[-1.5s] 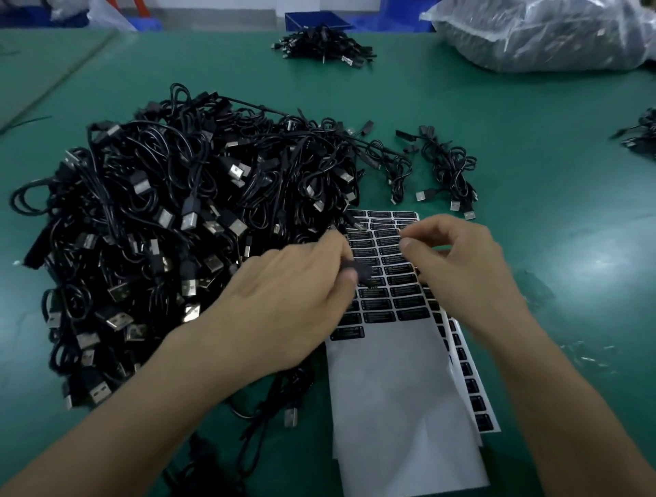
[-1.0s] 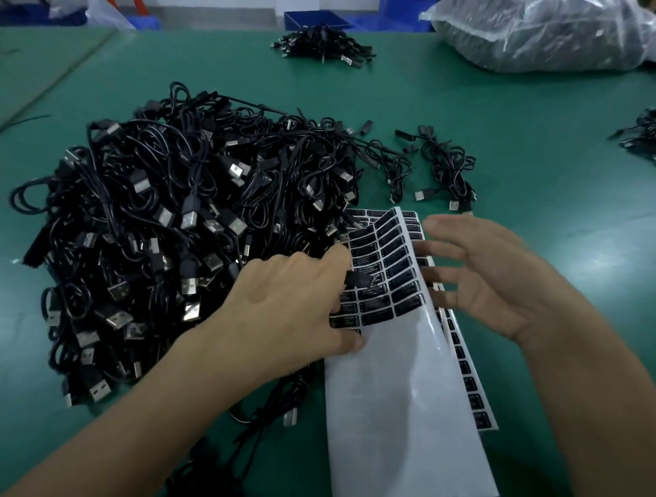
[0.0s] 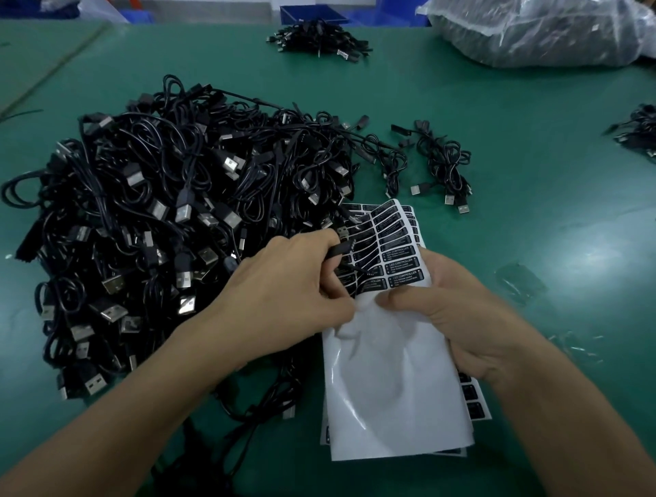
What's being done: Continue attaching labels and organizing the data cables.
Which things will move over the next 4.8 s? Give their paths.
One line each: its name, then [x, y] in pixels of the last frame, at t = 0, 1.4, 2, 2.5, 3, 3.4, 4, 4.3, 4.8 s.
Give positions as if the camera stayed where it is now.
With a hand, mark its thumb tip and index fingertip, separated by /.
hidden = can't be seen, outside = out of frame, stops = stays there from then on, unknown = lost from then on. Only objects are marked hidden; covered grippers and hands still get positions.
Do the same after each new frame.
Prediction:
bundled black USB cable: [272, 400] [274, 372] [268, 370] [275, 388] stops
small black label: hidden hidden [378, 210] [364, 219] [361, 219] [354, 228] stops
small black label: [406, 278] hidden hidden hidden hidden [401, 301] stops
left hand: [349, 301]/[342, 282] [327, 238]/[279, 223] [330, 217]/[358, 207] [340, 234]/[338, 234] [347, 255]/[350, 242] stops
right hand: [377, 307]/[367, 275] [335, 255]/[340, 247] [383, 223]/[380, 205] [366, 232]/[365, 216] [361, 229]/[381, 200] [358, 230]/[364, 221] [357, 231]/[384, 217] [358, 233]/[393, 224] [358, 232]/[393, 231]

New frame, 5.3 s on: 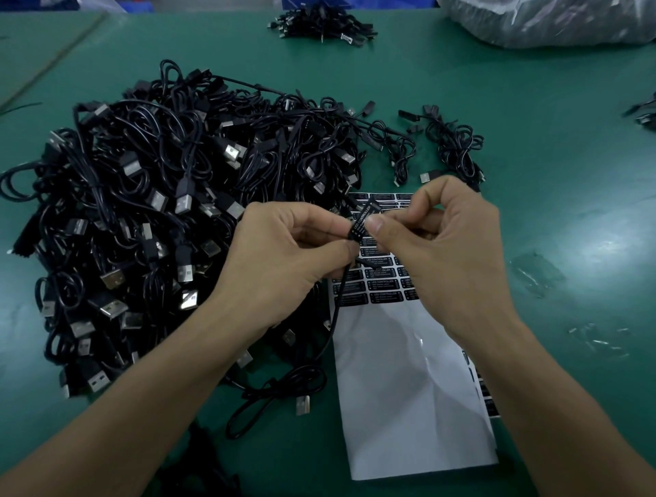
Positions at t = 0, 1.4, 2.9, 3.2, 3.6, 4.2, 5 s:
bundled black USB cable: [285, 385] [286, 387] [278, 387] [280, 388] [323, 331] [453, 151] [454, 141]
small black label: [363, 220] [368, 217] [368, 225] [371, 221] [294, 139] [423, 69] hidden
left hand: [360, 250]/[356, 236] [357, 250]/[359, 239] [358, 243]/[364, 224] [364, 231]/[358, 244] [296, 161]/[300, 181] [298, 188]/[301, 194] [322, 206]/[322, 215]
right hand: [368, 222]/[406, 220] [359, 221]/[384, 205] [379, 215]/[381, 220] [386, 202]/[398, 189] [291, 297]/[296, 275] [463, 122]/[457, 127] [464, 133]/[487, 128]

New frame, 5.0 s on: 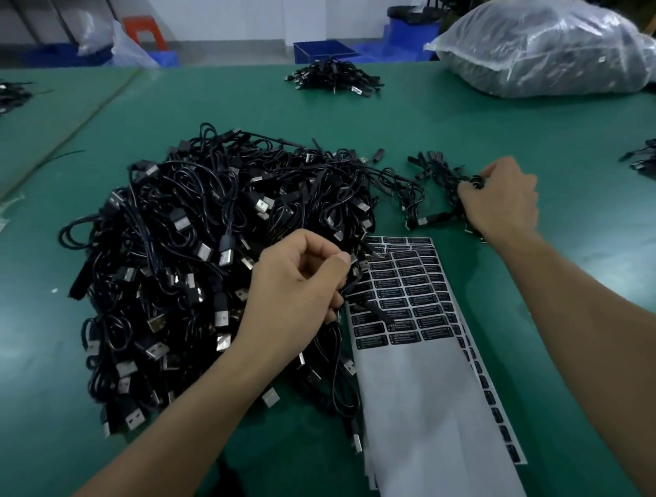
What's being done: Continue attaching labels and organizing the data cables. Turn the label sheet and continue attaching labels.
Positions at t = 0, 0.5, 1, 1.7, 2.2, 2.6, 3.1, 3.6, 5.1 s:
bundled black USB cable: hidden hidden [254, 137] [343, 298] [332, 298] [320, 321] [328, 340] stops
small black label: [437, 333] [437, 333] [437, 333] [437, 333] [437, 333] [437, 333] [437, 333] [437, 333] [420, 317]
left hand: [343, 256]/[343, 265] [388, 312]/[370, 320] [405, 370]/[384, 321] [348, 216]/[342, 222] [353, 255]/[366, 267] [378, 264]/[351, 306] [390, 297]/[374, 314] [385, 300]/[376, 313] [376, 289]/[398, 271]
right hand: [468, 182]/[489, 178] [268, 187]/[289, 218] [253, 152]/[260, 181] [351, 350]/[357, 360] [424, 257]/[417, 259] [402, 265]/[407, 257] [442, 260]/[437, 260] [440, 267]/[439, 267] [425, 336]/[411, 267]

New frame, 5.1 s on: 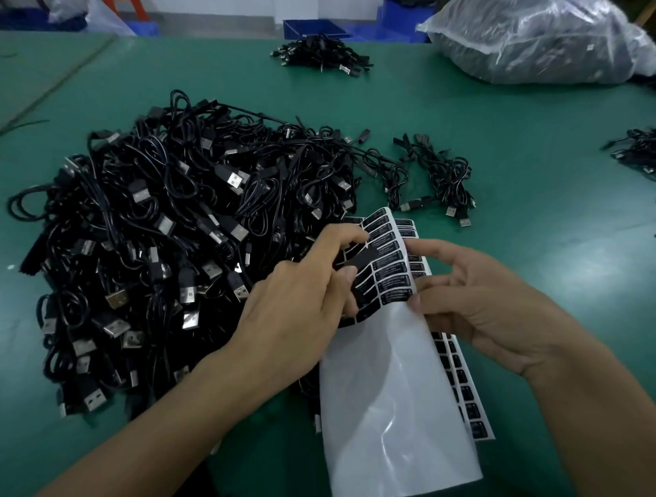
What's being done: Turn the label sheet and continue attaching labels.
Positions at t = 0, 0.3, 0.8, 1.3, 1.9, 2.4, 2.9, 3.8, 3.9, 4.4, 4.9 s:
bundled black USB cable: [302, 318] [299, 319] [286, 334] [283, 339] [281, 342] [280, 345] [280, 346] [281, 347] [275, 352] [263, 357] [265, 360]
small black label: [396, 295] [390, 292] [394, 292] [387, 285] [369, 285] hidden hidden [418, 241] [398, 233] [370, 269] [364, 284]
left hand: [352, 267]/[375, 248] [365, 293]/[372, 287] [381, 313]/[378, 283] [389, 298]/[375, 275] [361, 306]/[363, 276] [368, 310]/[363, 269] [366, 312]/[362, 271] [374, 283]/[372, 274] [346, 258]/[366, 264] [331, 255]/[350, 250] [361, 278]/[361, 256]
right hand: [401, 315]/[389, 247] [393, 309]/[385, 248] [388, 312]/[376, 264] [386, 296]/[385, 255] [369, 299]/[367, 280] [373, 308]/[351, 291] [375, 300]/[362, 295] [414, 244]/[416, 230] [393, 239]/[384, 222] [378, 278]/[382, 240] [369, 287]/[359, 223]

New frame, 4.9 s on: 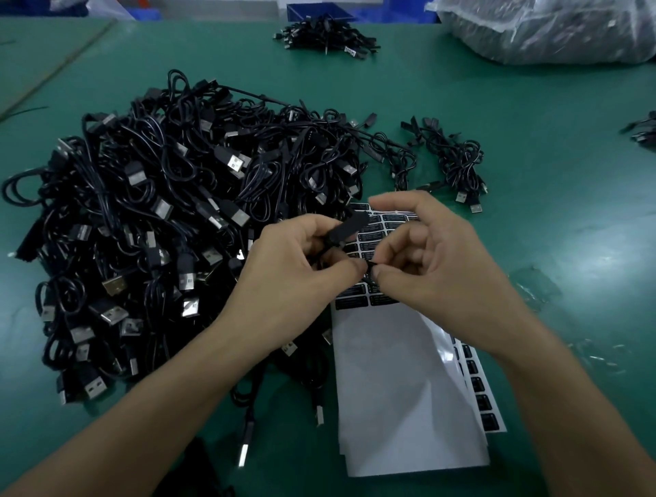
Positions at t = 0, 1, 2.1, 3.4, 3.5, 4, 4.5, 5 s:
bundled black USB cable: [266, 348] [267, 357] stops
small black label: [370, 271] [388, 218] [370, 233] stops
left hand: [367, 264]/[367, 242] [334, 229]/[359, 227] [347, 249]/[356, 236] [351, 253]/[358, 241] [352, 254]/[359, 241] [352, 253]/[361, 241] [353, 254]/[360, 242] [358, 254]/[360, 244]
right hand: [375, 274]/[364, 207] [392, 223]/[391, 231] [368, 232]/[370, 252] [367, 235]/[369, 257] [369, 234]/[366, 254] [367, 236]/[369, 260] [370, 233]/[365, 246] [364, 234]/[372, 257]

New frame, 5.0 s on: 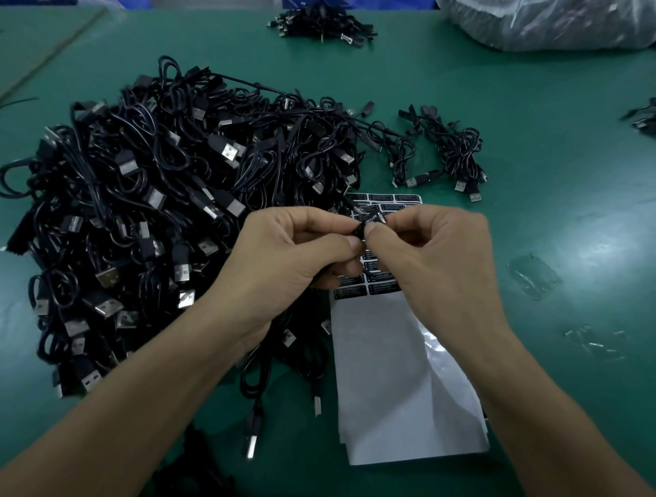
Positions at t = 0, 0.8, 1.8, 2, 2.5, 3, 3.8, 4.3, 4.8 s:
bundled black USB cable: [263, 350] [262, 355] [259, 351] [257, 352] [283, 324] [293, 273] [388, 245] [452, 131] [449, 132]
small black label: [369, 221] hidden [361, 224] [361, 235] [346, 188] [311, 159] [355, 111] hidden hidden
left hand: [356, 244]/[359, 233] [344, 234]/[352, 236] [359, 236]/[362, 224] [350, 238]/[353, 235] [334, 202]/[334, 196] [302, 175]/[297, 169] [291, 180]/[280, 173] [293, 190]/[292, 188] [334, 240]/[333, 247]
right hand: [362, 223]/[370, 246] [351, 223]/[398, 247] [373, 219]/[363, 221] [369, 231]/[359, 226] [321, 269]/[328, 266] [291, 287]/[309, 317] [368, 222]/[360, 234] [452, 116]/[459, 117] [282, 148]/[278, 165]

